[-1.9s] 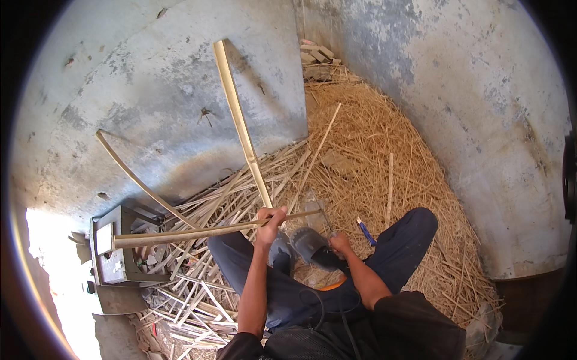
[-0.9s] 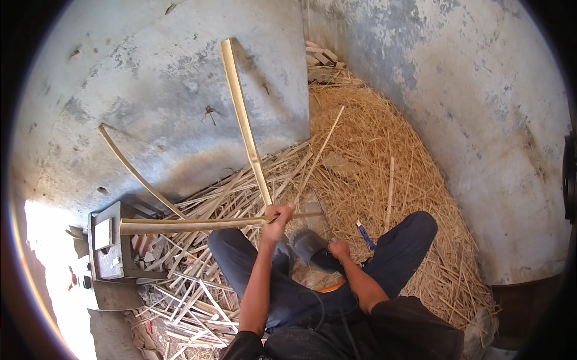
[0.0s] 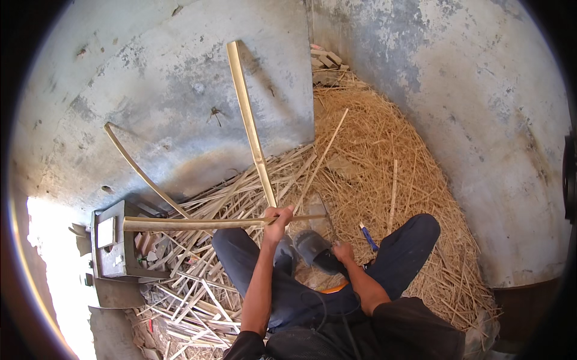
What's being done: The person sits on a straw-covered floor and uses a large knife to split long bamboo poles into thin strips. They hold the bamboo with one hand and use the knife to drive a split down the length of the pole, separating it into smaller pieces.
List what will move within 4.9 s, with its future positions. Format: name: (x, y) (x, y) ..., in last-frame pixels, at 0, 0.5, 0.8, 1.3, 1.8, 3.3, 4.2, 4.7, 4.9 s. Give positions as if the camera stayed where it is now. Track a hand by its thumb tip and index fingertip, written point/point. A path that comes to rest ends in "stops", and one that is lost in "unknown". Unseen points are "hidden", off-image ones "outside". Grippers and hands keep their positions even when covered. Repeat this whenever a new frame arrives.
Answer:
large knife: (330, 222) (336, 224) (331, 191) (388, 140) (408, 143) (300, 156) (344, 146) (279, 182) (285, 167)
narrow bamboo strip: (225, 223) (224, 226) (214, 233) (263, 231) (291, 230) (309, 214) (298, 220) (302, 227) (302, 226)
left hand: (290, 207)/(284, 224) (277, 207)/(275, 225) (204, 218)/(221, 234) (172, 262)/(187, 275) (212, 279)/(239, 285) (291, 258)/(289, 274) (286, 251)/(290, 268) (299, 254)/(285, 255) (298, 253)/(284, 255)
right hand: (334, 247)/(335, 247) (337, 251)/(338, 253) (329, 225)/(329, 231) (345, 181)/(346, 191) (364, 176)/(354, 174) (352, 193)/(364, 183) (373, 193)/(376, 196) (335, 210)/(355, 203) (334, 204)/(351, 198)

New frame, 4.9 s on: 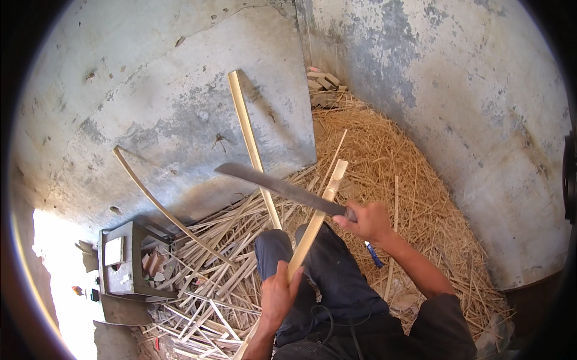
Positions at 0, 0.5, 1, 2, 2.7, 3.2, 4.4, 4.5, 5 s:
large knife: (287, 190) (350, 138) (271, 216) (393, 209) (380, 236) (382, 238) stops
narrow bamboo strip: (305, 245) (291, 241) (311, 241) (209, 270) (154, 216) (174, 208) (159, 200) stops
left hand: (302, 270)/(288, 273) (285, 278)/(281, 287) (303, 268)/(298, 275) (219, 281)/(214, 287) (170, 232)/(165, 236) (186, 196)/(181, 196) (158, 217)/(150, 215) (164, 212)/(153, 209) (248, 180)/(231, 174)
right hand: (334, 223)/(351, 217) (374, 183)/(378, 192) (332, 239)/(351, 227) (395, 203)/(395, 220) (384, 249)/(387, 263) (387, 257)/(391, 267) (387, 259)/(392, 270) stops

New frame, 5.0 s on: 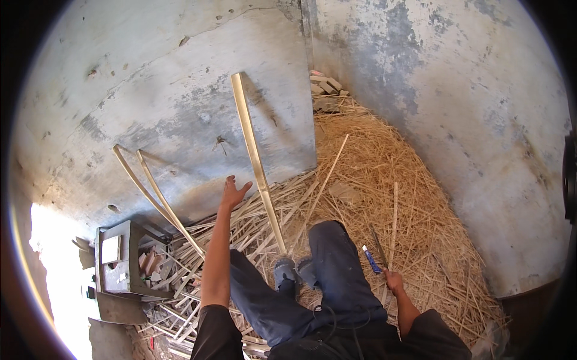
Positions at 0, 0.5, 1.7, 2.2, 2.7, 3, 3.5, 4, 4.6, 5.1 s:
large knife: (380, 249) (380, 254) (388, 242) (441, 205) (491, 170) (503, 130) (409, 35) (373, 47) (364, 149) (324, 177)
wide bamboo slat: (255, 162) (265, 159) (227, 151) (313, 179) (352, 197) (371, 173) (363, 140) (339, 157) (329, 153) (325, 149)
left hand: (249, 183)/(232, 176) (266, 177)/(262, 173) (225, 143)/(217, 132) (231, 169)/(233, 163) (257, 188)/(263, 185) (281, 194)/(294, 198) (305, 162)/(298, 138) (329, 137)/(329, 125) (328, 106)/(326, 97) (315, 88)/(315, 109)
right hand: (384, 269)/(387, 280) (383, 273)/(383, 286) (385, 266)/(385, 274) (422, 228)/(409, 217) (453, 185)/(440, 172) (458, 134)/(443, 125) (366, 73)/(365, 79) (350, 83)/(343, 89) (375, 176)/(359, 195) (336, 203)/(329, 223)

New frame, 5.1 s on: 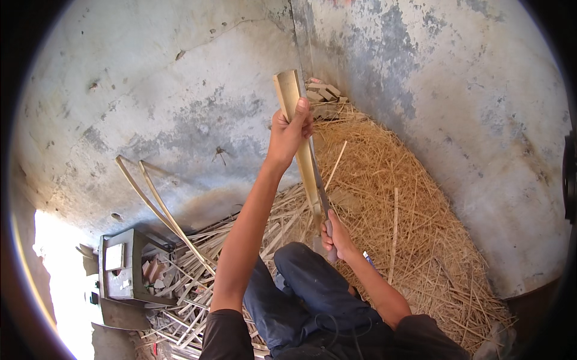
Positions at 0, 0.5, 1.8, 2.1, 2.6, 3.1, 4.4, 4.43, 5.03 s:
large knife: (320, 184) (324, 222) (320, 226) (327, 205) (334, 204) (320, 220) (322, 209) (322, 206) (334, 176)
wide bamboo slat: (305, 162) (294, 161) (294, 162) (295, 162) (298, 163) (300, 173) (286, 168) (285, 166) (295, 166)
left hand: (304, 99)/(305, 119) (288, 100)/(291, 119) (290, 103)/(290, 126) (289, 97)/(295, 109) (290, 90)/(291, 104) (273, 92)/(286, 107) (250, 105)/(269, 110) (249, 101)/(268, 105) (253, 59)/(267, 97)
right hand: (332, 210)/(325, 230) (332, 232)/(330, 247) (326, 230)/(324, 245) (323, 231)/(326, 241) (323, 236)/(326, 241) (314, 242)/(319, 242) (322, 242)/(327, 245) (322, 242)/(327, 245) (322, 222)/(328, 229)

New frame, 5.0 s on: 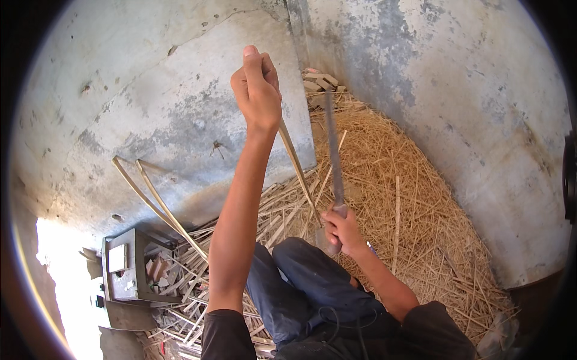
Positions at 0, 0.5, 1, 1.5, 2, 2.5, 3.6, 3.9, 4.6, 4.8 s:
large knife: (335, 166) (345, 230) (369, 226) (349, 176) (366, 173) (344, 180) (349, 234) (359, 185) (357, 214) (377, 168)
wide bamboo slat: (294, 157) (286, 160) (316, 157) (322, 160) (315, 158) (311, 160) (300, 157) (303, 161) (305, 139) (297, 144)
left hand: (246, 48)/(262, 87) (240, 53)/(253, 91) (282, 47)/(291, 89) (290, 49)/(300, 93) (269, 50)/(284, 90) (261, 50)/(276, 87) (243, 52)/(262, 84) (248, 50)/(266, 83) (275, 40)/(284, 56) (269, 47)/(274, 67)
right hand: (324, 213)/(330, 220) (343, 256)/(346, 256) (363, 255)/(368, 255) (333, 232)/(339, 232) (344, 227)/(351, 229) (338, 229)/(344, 229) (339, 247)/(344, 249) (347, 226)/(352, 229) (350, 245)/(356, 245) (360, 222)/(367, 222)

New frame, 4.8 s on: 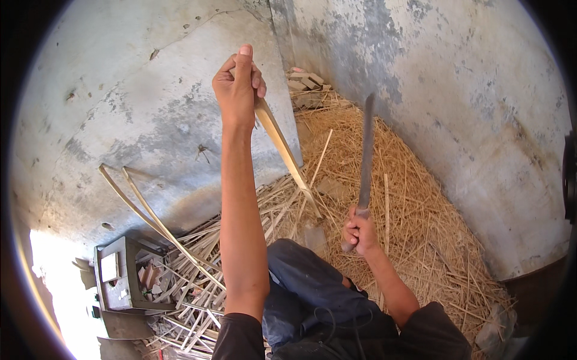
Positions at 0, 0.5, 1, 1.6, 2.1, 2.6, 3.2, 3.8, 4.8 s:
large knife: (366, 168) (328, 219) (320, 210) (312, 191) (325, 228) (310, 221) (314, 207) (410, 188) (425, 185)
wide bamboo slat: (282, 147) (279, 151) (275, 152) (279, 156) (246, 175) (226, 246) (233, 238) (243, 274) (271, 235)
left hand: (252, 48)/(258, 68) (240, 51)/(243, 70) (240, 55)/(239, 76) (239, 57)/(239, 79) (174, 109)/(176, 112) (124, 250)/(127, 246) (98, 243)/(105, 256) (108, 342)/(116, 347) (111, 312)/(121, 319)
right hand: (349, 223)/(357, 222) (324, 243)/(330, 244) (319, 241)/(324, 239) (312, 235)/(315, 234) (331, 238)/(331, 248) (327, 248)/(332, 248) (331, 242)/(335, 242) (402, 212)/(401, 214) (388, 190)/(386, 185)

